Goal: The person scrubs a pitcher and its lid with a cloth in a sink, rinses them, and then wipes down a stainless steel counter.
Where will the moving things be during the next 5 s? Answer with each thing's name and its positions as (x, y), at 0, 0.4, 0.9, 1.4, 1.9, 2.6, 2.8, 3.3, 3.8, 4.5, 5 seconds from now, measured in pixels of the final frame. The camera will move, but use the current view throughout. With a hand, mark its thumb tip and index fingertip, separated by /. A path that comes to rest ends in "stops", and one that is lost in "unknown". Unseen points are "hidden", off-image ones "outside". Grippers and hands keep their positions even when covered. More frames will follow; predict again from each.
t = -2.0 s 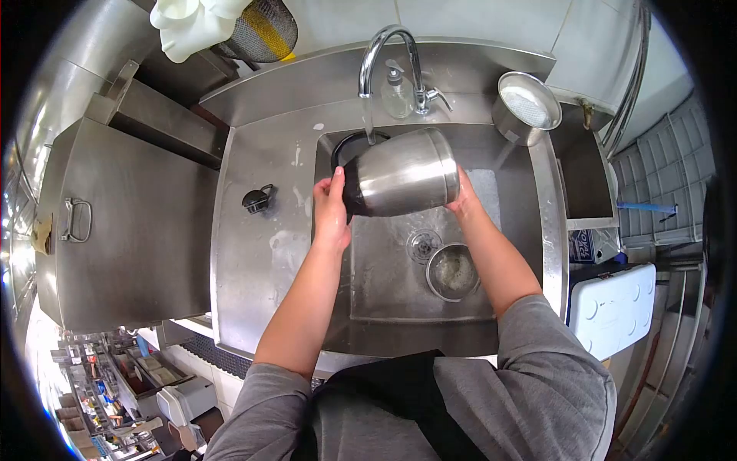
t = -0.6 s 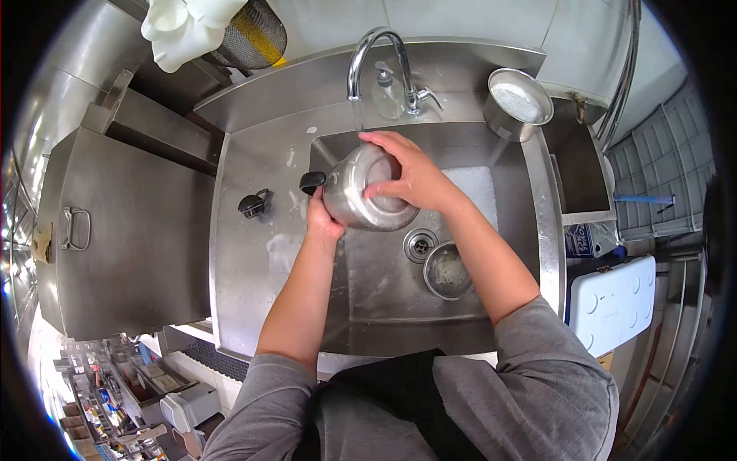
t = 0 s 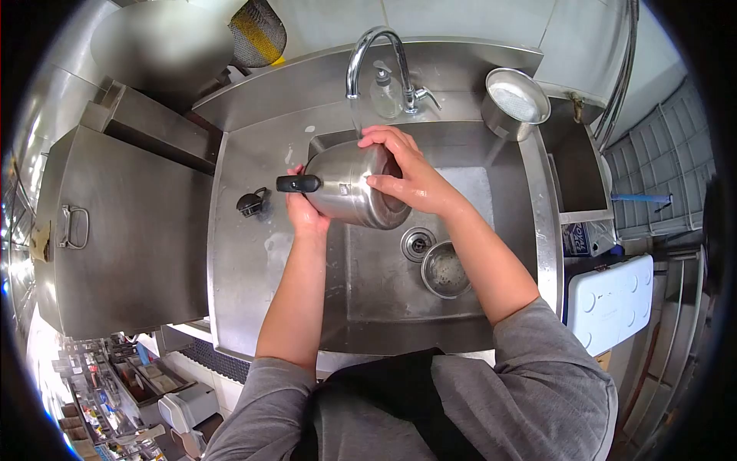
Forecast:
stainless steel pitcher with black handle: (355, 184) (352, 182) (368, 179) (373, 180) (372, 190) (360, 191) (365, 183) (370, 163) (374, 172) (360, 186) (362, 187)
left hand: (287, 172)/(303, 164) (280, 172)/(294, 163) (318, 136)/(316, 134) (335, 125)/(331, 126) (388, 142)/(386, 118) (367, 163)/(376, 115) (365, 143)/(368, 109) (346, 133)/(340, 121) (342, 151)/(350, 137) (318, 163)/(321, 154) (316, 179)/(344, 185)
right hand: (368, 182)/(363, 145) (368, 177)/(366, 146) (376, 138)/(378, 155) (378, 136)/(368, 139) (389, 139)/(371, 147) (391, 137)/(369, 148) (413, 136)/(385, 136) (419, 130)/(411, 130) (424, 168)/(410, 170) (404, 196)/(395, 196) (406, 168)/(410, 165)

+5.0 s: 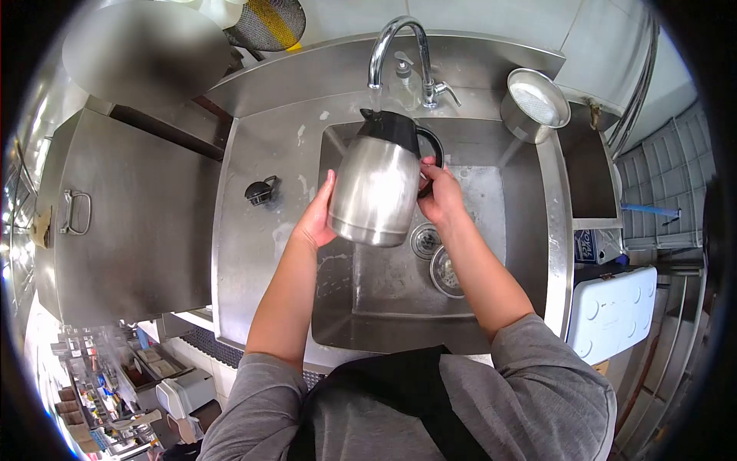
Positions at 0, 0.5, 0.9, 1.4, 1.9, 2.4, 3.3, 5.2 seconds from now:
stainless steel pitcher with black handle: (378, 181) (385, 183) (381, 180) (379, 175) (377, 170) (375, 171) (370, 179) (441, 159)
left hand: (331, 170)/(359, 177) (334, 171)/(359, 177) (350, 178)/(340, 160) (364, 189)/(352, 160) (377, 205)/(373, 172) (384, 223)/(378, 190) (350, 183)/(331, 155) (397, 202)/(395, 197)
right hand: (424, 163)/(428, 161) (433, 147)/(432, 144) (427, 143)/(416, 136) (424, 130)/(389, 134) (407, 125)/(377, 131) (387, 128)/(372, 133) (391, 126)/(374, 135) (365, 223)/(366, 215)

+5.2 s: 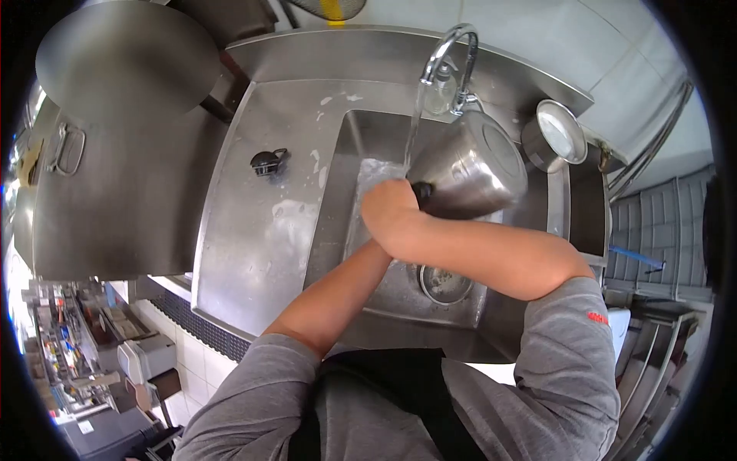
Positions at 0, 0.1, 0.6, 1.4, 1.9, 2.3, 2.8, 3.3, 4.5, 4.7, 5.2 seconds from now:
stainless steel pitcher with black handle: (469, 168) (465, 179) (440, 208) (531, 125) (436, 170) (409, 181) (421, 174) (441, 167) (447, 180) (443, 209) (345, 281)
left hand: (414, 201)/(411, 195) (402, 220)/(399, 207) (277, 286)/(242, 271) (433, 115)/(433, 133) (414, 138)/(402, 132) (421, 167)/(413, 149) (426, 161)/(416, 147) (419, 143)/(405, 137) (390, 137)/(391, 147) (388, 215)/(403, 212) (312, 272)/(314, 267)
right hand: (382, 216)/(382, 208) (382, 227)/(382, 219) (418, 186)/(423, 174) (443, 144)/(448, 124) (420, 111)/(425, 128) (380, 90)/(376, 101) (445, 121)/(444, 118) (452, 176)/(425, 173) (488, 197)/(475, 187) (495, 229)/(499, 205) (378, 318)/(390, 280)

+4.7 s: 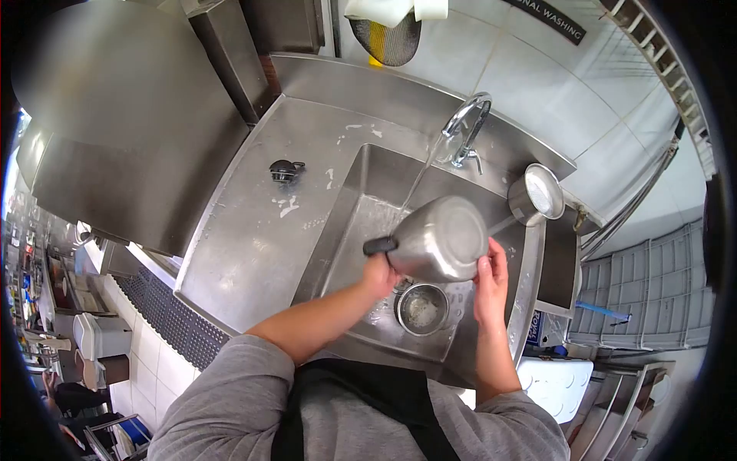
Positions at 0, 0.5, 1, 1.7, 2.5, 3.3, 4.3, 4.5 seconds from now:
stainless steel pitcher with black handle: (438, 240) (351, 283) (194, 259) (193, 270) stops
black pitcher lid: (284, 171) (284, 171) (284, 171) (353, 169) (426, 171) (433, 166) (417, 166) (414, 173)
left hand: (387, 239)/(399, 240) (311, 276)/(312, 273) (193, 284)/(189, 279) (231, 343)/(217, 325) (417, 160)/(417, 157) (430, 172)/(422, 147) (404, 163)/(414, 161) (407, 147)/(428, 162)
right hand: (481, 258)/(485, 240) (387, 309)/(400, 279) (199, 249)/(207, 234) (335, 173)/(353, 163) (438, 160)/(432, 155) (449, 150)/(436, 151) (428, 144)/(423, 146) (420, 140)/(419, 146)

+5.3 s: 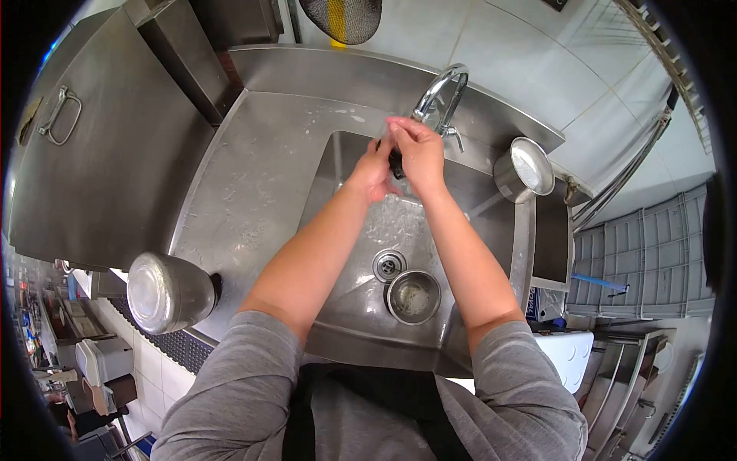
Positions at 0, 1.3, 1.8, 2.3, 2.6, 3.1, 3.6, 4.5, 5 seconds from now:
stainless steel pitcher with black handle: (172, 294) (172, 294) (172, 294) (172, 294) (172, 294) (138, 339) (136, 356) (204, 301) (204, 301)
black pitcher lid: (396, 163) (312, 298) (236, 368) (120, 402) (112, 414) (128, 439) (146, 423) (122, 306) (170, 279)
left hand: (391, 132)/(394, 138) (316, 321)/(293, 292) (239, 391)/(218, 361) (123, 416)/(113, 397) (115, 426)/(104, 409) (129, 445)/(120, 435) (149, 428)/(140, 417) (124, 332)/(88, 326) (158, 366)/(140, 344)
right hand: (397, 124)/(390, 123) (373, 311)/(376, 297) (241, 358)/(233, 345) (168, 346)/(169, 326) (153, 328)/(167, 303) (134, 358)/(144, 366) (145, 388)/(155, 388) (132, 336)/(115, 293) (179, 312)/(164, 264)

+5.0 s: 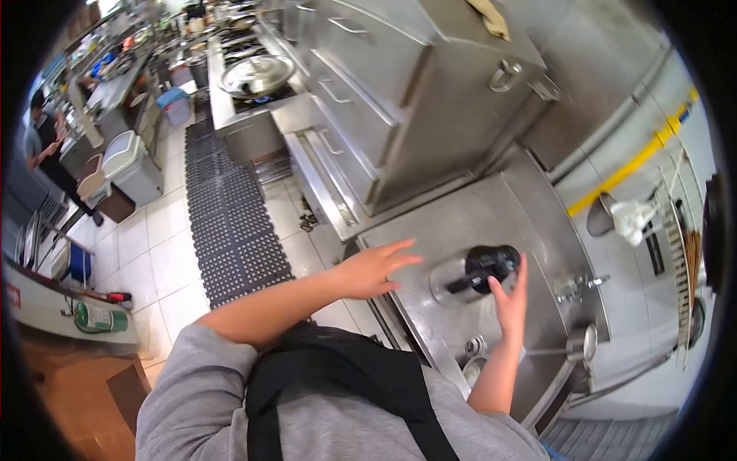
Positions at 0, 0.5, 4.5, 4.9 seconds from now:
left hand: (393, 285)/(412, 259) (208, 376)/(205, 369) (167, 158)/(171, 159) (259, 210)/(275, 210)
right hand: (494, 279)/(523, 255) (245, 219)/(247, 197) (156, 339)/(160, 346) (182, 347)/(181, 351)

